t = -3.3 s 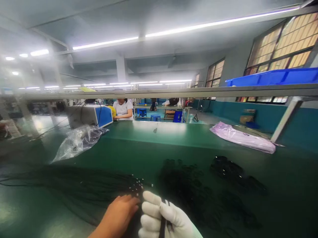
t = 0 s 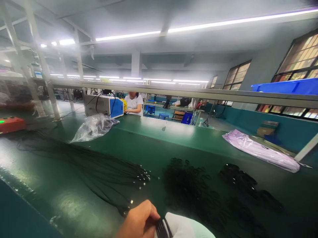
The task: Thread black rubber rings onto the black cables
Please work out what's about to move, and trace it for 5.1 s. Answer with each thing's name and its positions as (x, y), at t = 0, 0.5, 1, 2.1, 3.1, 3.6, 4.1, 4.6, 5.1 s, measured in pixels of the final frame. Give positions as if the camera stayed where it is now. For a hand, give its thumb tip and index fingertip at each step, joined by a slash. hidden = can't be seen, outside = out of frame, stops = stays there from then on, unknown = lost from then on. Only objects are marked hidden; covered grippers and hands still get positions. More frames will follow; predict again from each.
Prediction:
black cable: (163, 228) (169, 227) (161, 214) (160, 218) (177, 197) (175, 195) (164, 208) (172, 206) (168, 202)
left hand: (150, 227)/(156, 224) (160, 217)/(170, 221) (153, 208)/(164, 211) (151, 200)/(152, 194) (164, 191)/(159, 200) (155, 216)/(160, 216) unknown

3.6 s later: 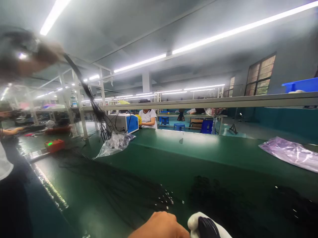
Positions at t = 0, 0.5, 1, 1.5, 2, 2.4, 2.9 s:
black cable: (207, 228) outside outside (200, 237) (193, 237) (194, 233) (189, 237)

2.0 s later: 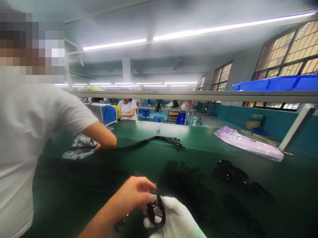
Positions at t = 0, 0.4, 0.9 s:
left hand: (153, 199)/(156, 191) (151, 190)/(151, 190) (151, 203)/(150, 207)
right hand: (161, 194)/(148, 201) (159, 206)/(149, 197) (154, 221)/(147, 205)

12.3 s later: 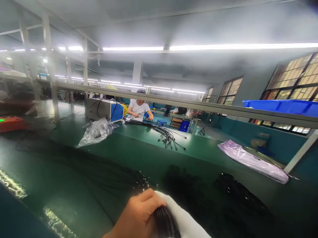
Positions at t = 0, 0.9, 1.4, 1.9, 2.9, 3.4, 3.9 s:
black cable: (165, 221) (166, 227) (168, 226) (194, 204) (186, 205) (181, 206) (167, 220)
left hand: (156, 211)/(168, 214) (158, 211)/(158, 208) (158, 215)/(158, 209) (161, 209)/(166, 208) unknown

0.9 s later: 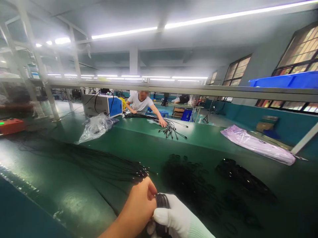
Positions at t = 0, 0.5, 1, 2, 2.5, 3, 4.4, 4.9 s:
black cable: (162, 213) (165, 212) (193, 189) (184, 191) (179, 192) (165, 206) (165, 202) (164, 201)
left hand: (155, 198)/(155, 196) (156, 201)/(156, 196) (161, 195)/(165, 194) unknown
right hand: (154, 213)/(147, 213) (158, 216)/(155, 215) (188, 178)/(183, 175) unknown

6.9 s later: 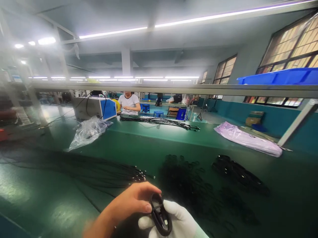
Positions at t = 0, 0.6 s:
black cable: (160, 215) (161, 208)
left hand: (150, 210)/(159, 191) (150, 184)/(153, 179)
right hand: (164, 203)/(150, 211) (166, 215)/(155, 205)

